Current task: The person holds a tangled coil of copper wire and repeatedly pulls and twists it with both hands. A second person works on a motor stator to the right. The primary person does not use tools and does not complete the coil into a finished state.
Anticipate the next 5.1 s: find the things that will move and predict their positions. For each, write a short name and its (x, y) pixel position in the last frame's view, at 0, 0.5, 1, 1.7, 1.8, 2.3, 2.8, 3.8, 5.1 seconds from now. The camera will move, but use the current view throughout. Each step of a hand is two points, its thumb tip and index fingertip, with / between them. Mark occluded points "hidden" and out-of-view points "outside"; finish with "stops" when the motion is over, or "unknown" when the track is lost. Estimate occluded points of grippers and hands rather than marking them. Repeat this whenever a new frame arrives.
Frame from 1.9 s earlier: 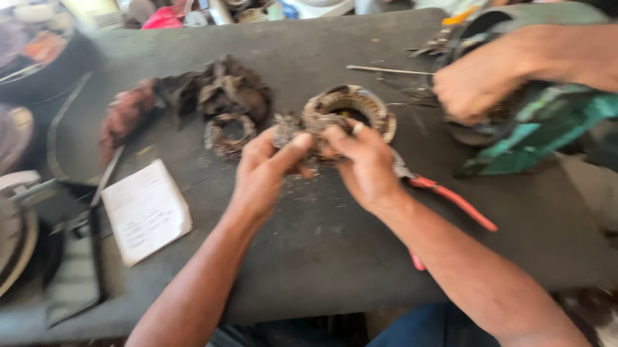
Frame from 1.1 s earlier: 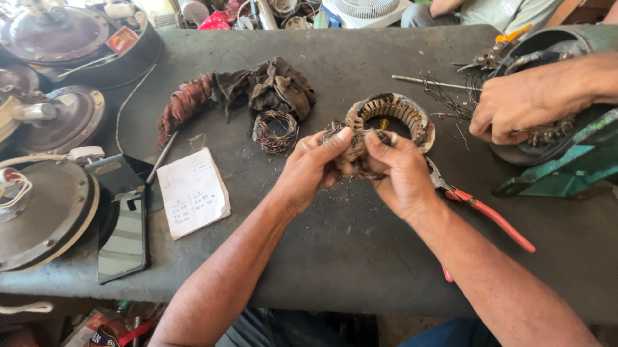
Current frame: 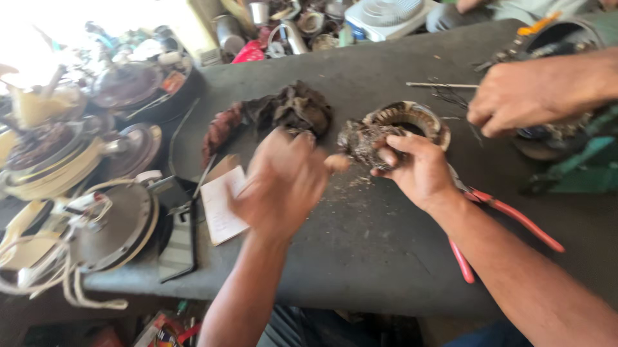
tangled bundle of burnt copper wire: (369, 144) (379, 146) (382, 144) (384, 139) (378, 143) (374, 144) (373, 145) (376, 152) (379, 139)
left hand: (233, 157)/(287, 157) (215, 190)/(260, 172) (332, 234)/(310, 188) (374, 134)/(381, 137) (367, 130)/(375, 140) (367, 147)/(370, 144) (365, 138)/(371, 138) (360, 132)/(369, 138) (378, 167)/(370, 133)
right hand: (394, 136)/(380, 140) (402, 147)/(390, 147) (394, 149)/(395, 146) (396, 153)/(387, 134) (392, 158)/(380, 135) (398, 153)/(383, 140) (398, 150)/(385, 141) (412, 157)/(399, 163) (393, 149)/(385, 133)

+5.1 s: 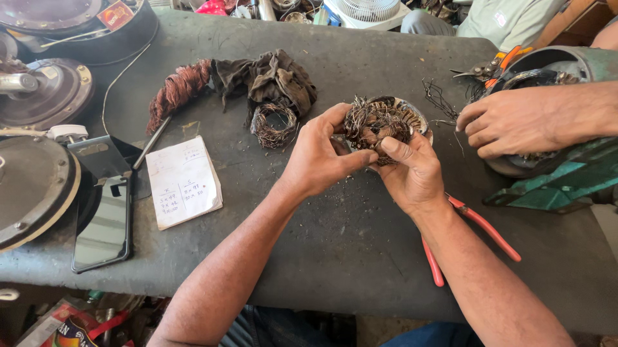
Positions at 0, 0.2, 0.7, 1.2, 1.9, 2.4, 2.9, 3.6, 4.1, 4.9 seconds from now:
left hand: (374, 158)/(367, 122) (377, 156)/(370, 119) (374, 153)/(364, 119) (374, 155)/(362, 119) (364, 145)/(363, 118) (367, 149)/(365, 116) (370, 150)/(369, 119) (373, 149)/(370, 120) (373, 152)/(371, 119) (366, 149)/(366, 115)

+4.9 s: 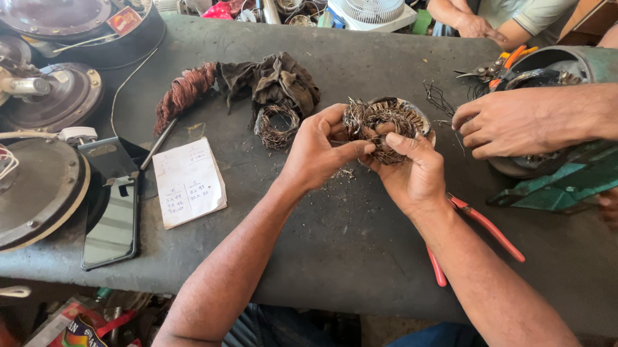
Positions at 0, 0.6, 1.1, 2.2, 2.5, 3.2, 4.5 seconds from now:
left hand: (369, 148)/(369, 115) (368, 148)/(369, 120) (380, 153)/(370, 122) (370, 145)/(367, 121) (366, 139)/(367, 121) (361, 124)/(363, 128) (375, 151)/(364, 124)
right hand: (395, 136)/(388, 130) (409, 137)/(402, 148) (392, 131)/(380, 116) (395, 137)/(386, 134) (392, 139)/(382, 129) (389, 135)/(376, 128) (394, 141)/(381, 134)

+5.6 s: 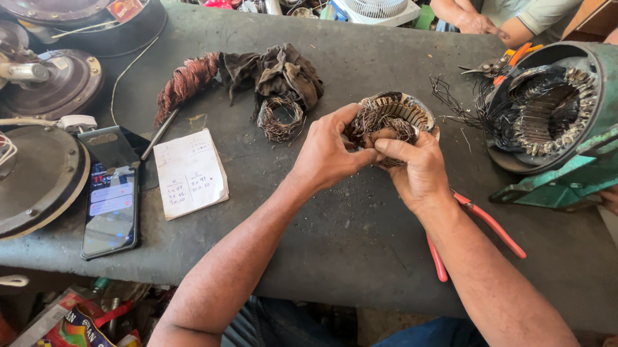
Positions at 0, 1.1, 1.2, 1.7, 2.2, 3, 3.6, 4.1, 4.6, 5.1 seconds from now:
left hand: (377, 151)/(373, 113) (371, 152)/(374, 118) (372, 152)/(374, 118) (373, 146)/(377, 116) (375, 151)/(377, 121) (369, 151)/(376, 126) (371, 151)/(376, 123) (366, 150)/(382, 117) (368, 143)/(376, 117) (373, 140)/(374, 116)
right hand: (383, 143)/(383, 132) (399, 139)/(389, 123) (401, 137)/(392, 130) (407, 142)/(397, 138) (385, 136)/(380, 128) (394, 135)/(382, 119) (399, 130)/(386, 122) (398, 131)/(386, 115) (400, 126)/(391, 124) (388, 130)/(382, 123)

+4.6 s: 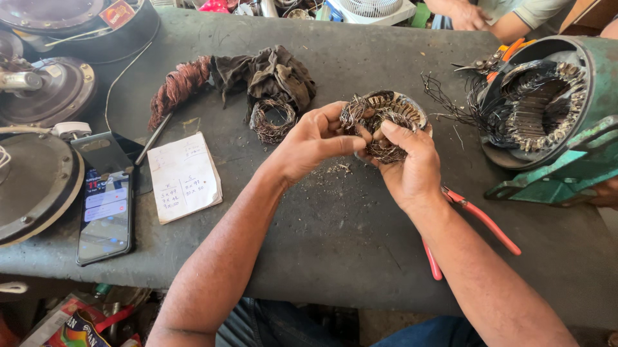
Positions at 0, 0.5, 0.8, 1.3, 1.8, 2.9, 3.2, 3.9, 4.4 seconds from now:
left hand: (360, 143)/(368, 117) (365, 140)/(366, 116) (368, 150)/(363, 122) (354, 133)/(366, 118) (356, 129)/(363, 117) (359, 129)/(369, 113) (347, 113)/(361, 114) (364, 141)/(363, 107) (351, 137)/(364, 120)
right hand: (392, 125)/(384, 124) (380, 129)/(375, 122) (375, 129)/(373, 118) (389, 127)/(379, 116) (386, 130)/(378, 120) (394, 120)/(386, 124) (401, 119)/(400, 137) (379, 137)/(378, 129) (392, 147)/(384, 133)

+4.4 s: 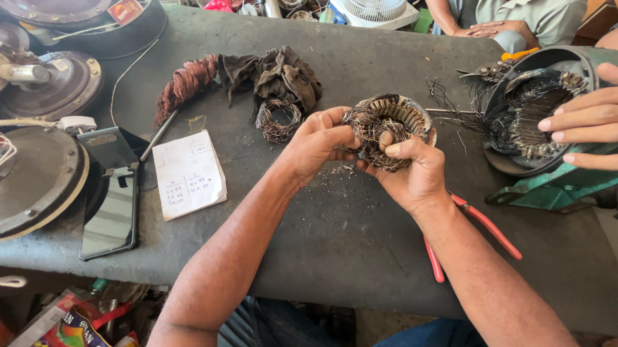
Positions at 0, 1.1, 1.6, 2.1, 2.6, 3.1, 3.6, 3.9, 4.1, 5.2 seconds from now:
left hand: (355, 138)/(367, 121) (368, 141)/(368, 111) (365, 142)/(368, 115) (367, 142)/(369, 113) (369, 142)/(367, 112) (368, 141)/(367, 110) (361, 128)/(363, 107) (360, 123)/(365, 109) (363, 128)/(367, 109) (364, 132)/(371, 110)
right hand: (396, 148)/(387, 135) (389, 143)/(386, 134) (399, 133)/(387, 126) (395, 136)/(382, 115) (394, 134)/(383, 115) (387, 135)/(382, 120) (391, 133)/(385, 125) (400, 136)/(389, 130) (396, 134)/(388, 126) (399, 131)/(391, 119)

